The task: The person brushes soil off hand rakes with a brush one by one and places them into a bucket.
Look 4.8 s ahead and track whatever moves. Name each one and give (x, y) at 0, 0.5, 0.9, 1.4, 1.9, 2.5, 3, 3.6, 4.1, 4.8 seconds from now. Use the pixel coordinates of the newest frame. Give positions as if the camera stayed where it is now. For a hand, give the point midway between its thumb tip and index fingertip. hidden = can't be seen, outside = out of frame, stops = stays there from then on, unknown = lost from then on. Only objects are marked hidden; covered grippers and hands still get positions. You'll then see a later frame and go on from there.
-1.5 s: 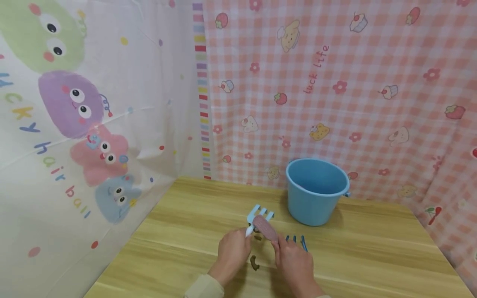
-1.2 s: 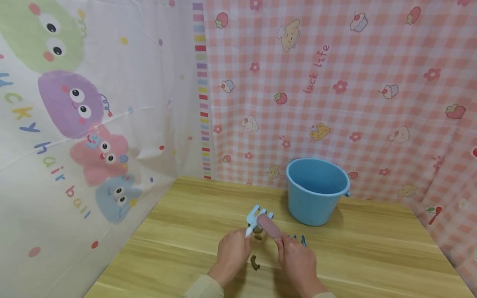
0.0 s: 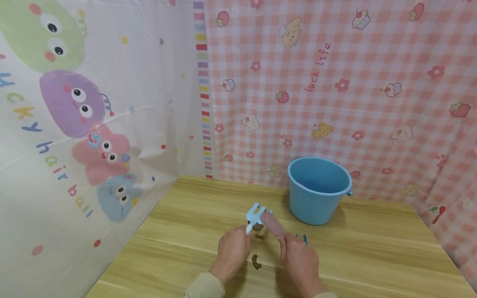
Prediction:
pink brush: (277, 229) (269, 231) (272, 231) (267, 231) (271, 230) (266, 234) (270, 232) (271, 231) (271, 232) (274, 225)
right hand: (279, 235) (271, 237) (275, 237) (270, 236) (273, 235) (270, 236) (274, 235) (273, 233) (273, 235) (275, 231)

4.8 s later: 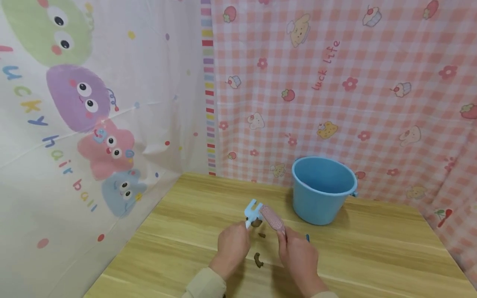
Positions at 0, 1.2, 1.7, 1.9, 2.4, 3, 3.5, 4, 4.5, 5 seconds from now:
pink brush: (277, 224) (269, 230) (275, 228) (276, 229) (276, 230) (278, 228) (280, 224) (280, 231) (279, 229) (280, 225)

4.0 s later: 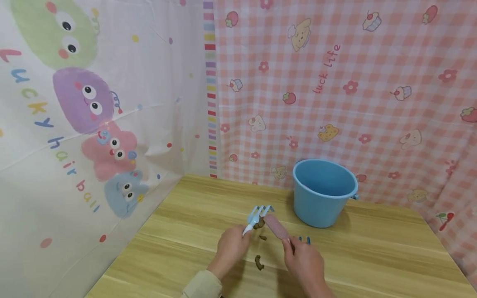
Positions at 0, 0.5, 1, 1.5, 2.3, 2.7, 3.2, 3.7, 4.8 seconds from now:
pink brush: (281, 233) (280, 231) (281, 227) (278, 233) (278, 231) (276, 231) (272, 225) (273, 223) (278, 228)
right hand: (282, 238) (281, 238) (281, 234) (279, 237) (280, 235) (277, 235) (274, 227) (274, 227) (277, 232)

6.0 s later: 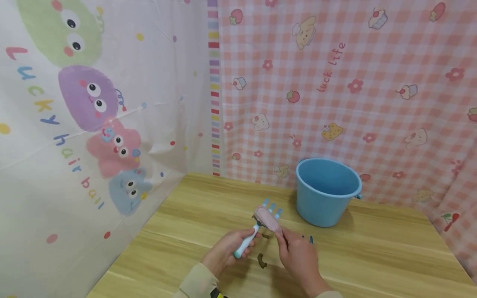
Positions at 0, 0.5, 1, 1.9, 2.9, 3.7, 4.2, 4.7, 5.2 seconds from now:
light blue hand rake with white handle: (256, 228) (259, 231) (257, 231) (256, 236) (250, 225) (251, 225) (258, 232) (245, 223) (243, 208)
pink brush: (273, 225) (286, 226) (275, 229) (278, 229) (278, 235) (285, 230) (275, 228) (301, 226) (309, 229)
left hand: (257, 229) (257, 234) (255, 233) (253, 237) (244, 230) (246, 227) (252, 234) (241, 226) (238, 212)
right hand: (276, 228) (286, 228) (278, 231) (280, 232) (280, 239) (285, 233) (277, 230) (299, 232) (309, 232)

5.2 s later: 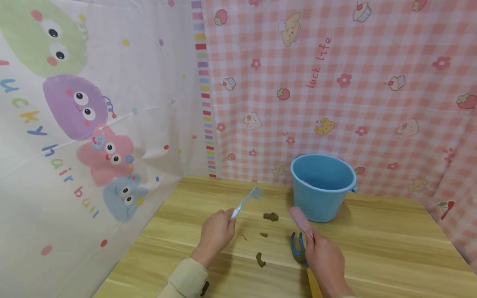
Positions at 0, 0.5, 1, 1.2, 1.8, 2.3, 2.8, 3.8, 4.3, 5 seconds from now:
light blue hand rake with white handle: (238, 208) (241, 208) (246, 206) (248, 206) (259, 201) (274, 186) (292, 168) (315, 168) (317, 172) (322, 181)
pink brush: (304, 225) (306, 227) (310, 228) (311, 229) (324, 232) (338, 238) (345, 244) (350, 249) (356, 251) (361, 250)
left hand: (234, 212) (236, 210) (241, 207) (242, 207) (251, 201) (268, 186) (285, 170) (306, 173) (309, 173) (313, 175)
right hand: (304, 229) (306, 233) (309, 233) (311, 233) (323, 236) (337, 244) (344, 248) (348, 254) (355, 256) (359, 257)

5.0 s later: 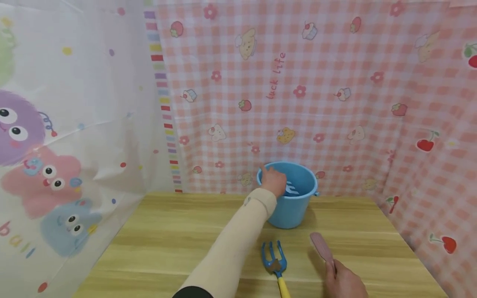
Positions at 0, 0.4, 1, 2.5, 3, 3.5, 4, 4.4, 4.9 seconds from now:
light blue hand rake with white handle: (287, 187) (287, 190) (282, 194) (276, 190) stops
pink brush: (325, 252) (325, 252) (324, 250) (314, 242) (317, 243) (321, 242) (331, 242) stops
left hand: (278, 182) (278, 184) (276, 183) (226, 216) (229, 244) (256, 262) (274, 279) (282, 286) (268, 281)
right hand: (323, 259) (323, 258) (321, 258) (313, 247) (316, 248) (320, 247) (329, 246) stops

